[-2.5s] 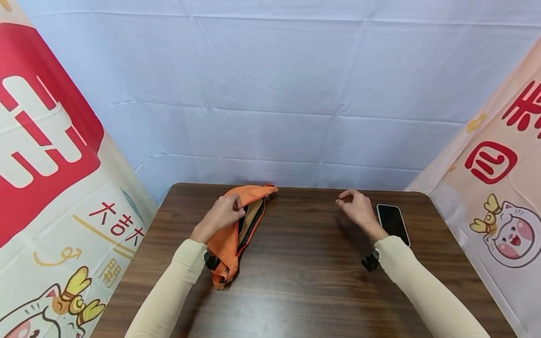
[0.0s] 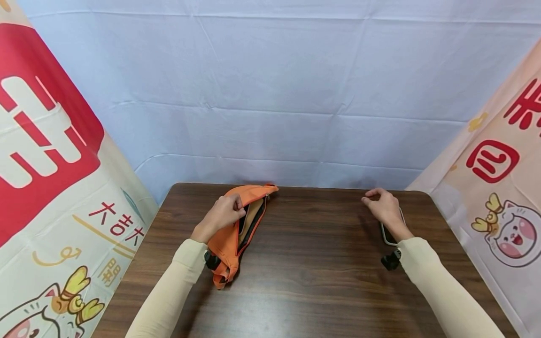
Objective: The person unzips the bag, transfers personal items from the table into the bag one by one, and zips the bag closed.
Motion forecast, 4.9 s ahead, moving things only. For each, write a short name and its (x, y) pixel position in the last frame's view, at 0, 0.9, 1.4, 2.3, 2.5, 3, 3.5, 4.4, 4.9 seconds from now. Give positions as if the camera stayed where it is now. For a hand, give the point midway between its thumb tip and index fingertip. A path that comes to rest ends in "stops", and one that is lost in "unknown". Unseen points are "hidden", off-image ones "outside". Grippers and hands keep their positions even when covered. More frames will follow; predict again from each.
right hand: (370, 197) (379, 199) (383, 200) (391, 206) (393, 208) (397, 212) (402, 214) stops

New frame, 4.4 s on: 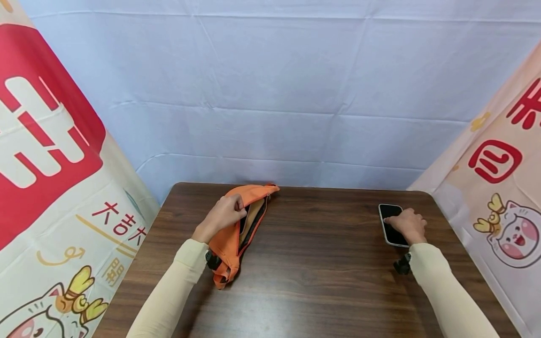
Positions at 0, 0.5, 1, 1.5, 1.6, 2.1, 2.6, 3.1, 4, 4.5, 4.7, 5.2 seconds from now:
black smartphone with pale case: (395, 225) (395, 225) (395, 225) (394, 224) (393, 223) (392, 221) (391, 220) (391, 220) (393, 219) (393, 218) (391, 218) (388, 216)
right hand: (405, 217) (405, 217) (401, 221) (407, 215) (407, 215) (404, 216) (399, 217) (399, 216) (401, 214) (401, 212) (400, 211) (397, 209)

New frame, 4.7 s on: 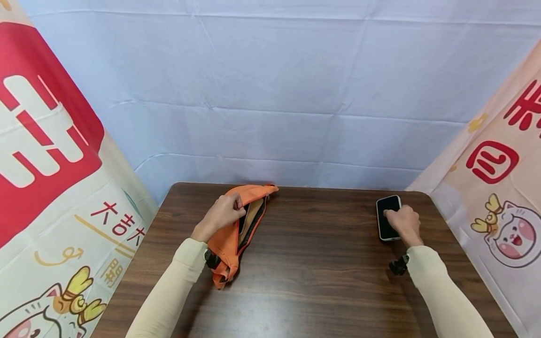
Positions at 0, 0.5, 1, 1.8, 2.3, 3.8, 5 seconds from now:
black smartphone with pale case: (390, 218) (387, 216) (384, 214) (379, 212) (376, 211) (368, 207) (362, 205)
right hand: (398, 211) (396, 209) (392, 208) (386, 205) (384, 203) (376, 201) (369, 198)

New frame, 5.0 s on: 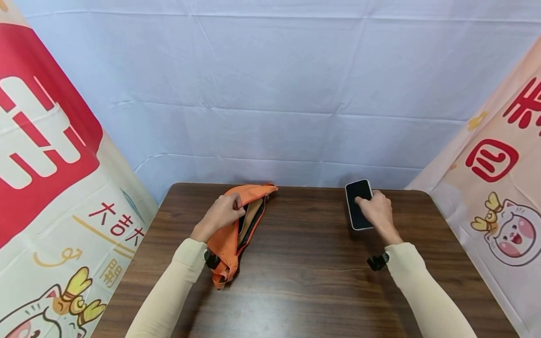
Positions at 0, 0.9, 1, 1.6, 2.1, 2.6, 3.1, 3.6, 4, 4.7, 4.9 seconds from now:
black smartphone with pale case: (361, 205) (355, 203) (353, 203) (348, 203) (344, 203) (342, 202) (338, 202) (334, 203) (330, 203) (327, 204) (326, 204)
right hand: (368, 198) (362, 195) (361, 195) (355, 195) (352, 195) (348, 195) (344, 195) (340, 194) (337, 195) stops

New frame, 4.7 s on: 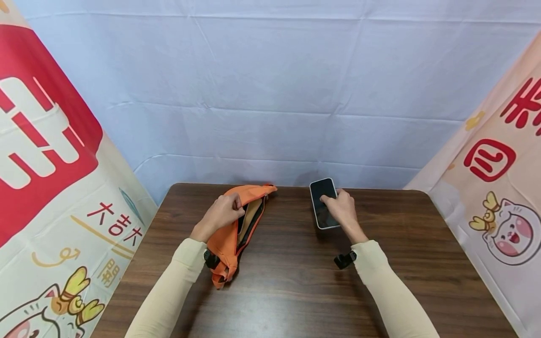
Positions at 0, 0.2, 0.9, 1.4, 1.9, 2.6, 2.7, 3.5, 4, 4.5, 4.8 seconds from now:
black smartphone with pale case: (325, 204) (325, 204) (319, 203) (314, 204) (310, 205) (303, 205) (302, 205) (293, 207) (288, 208) (283, 211) (279, 214)
right hand: (332, 194) (332, 194) (326, 194) (321, 194) (317, 195) (310, 196) (308, 197) (299, 198) (294, 199) (288, 202) (285, 204)

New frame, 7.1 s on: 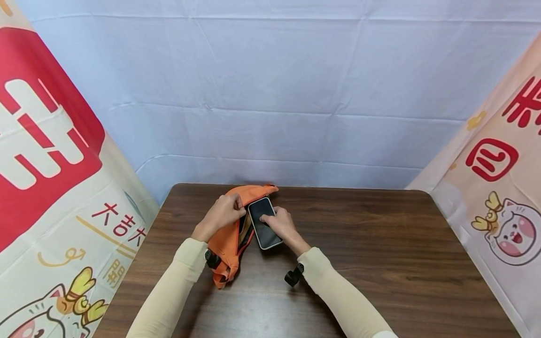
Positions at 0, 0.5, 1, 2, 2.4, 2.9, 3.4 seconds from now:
black smartphone with pale case: (265, 223) (262, 225) (258, 223) (253, 220) (250, 218) stops
right hand: (271, 215) (266, 217) (264, 218) (263, 212) (261, 212) stops

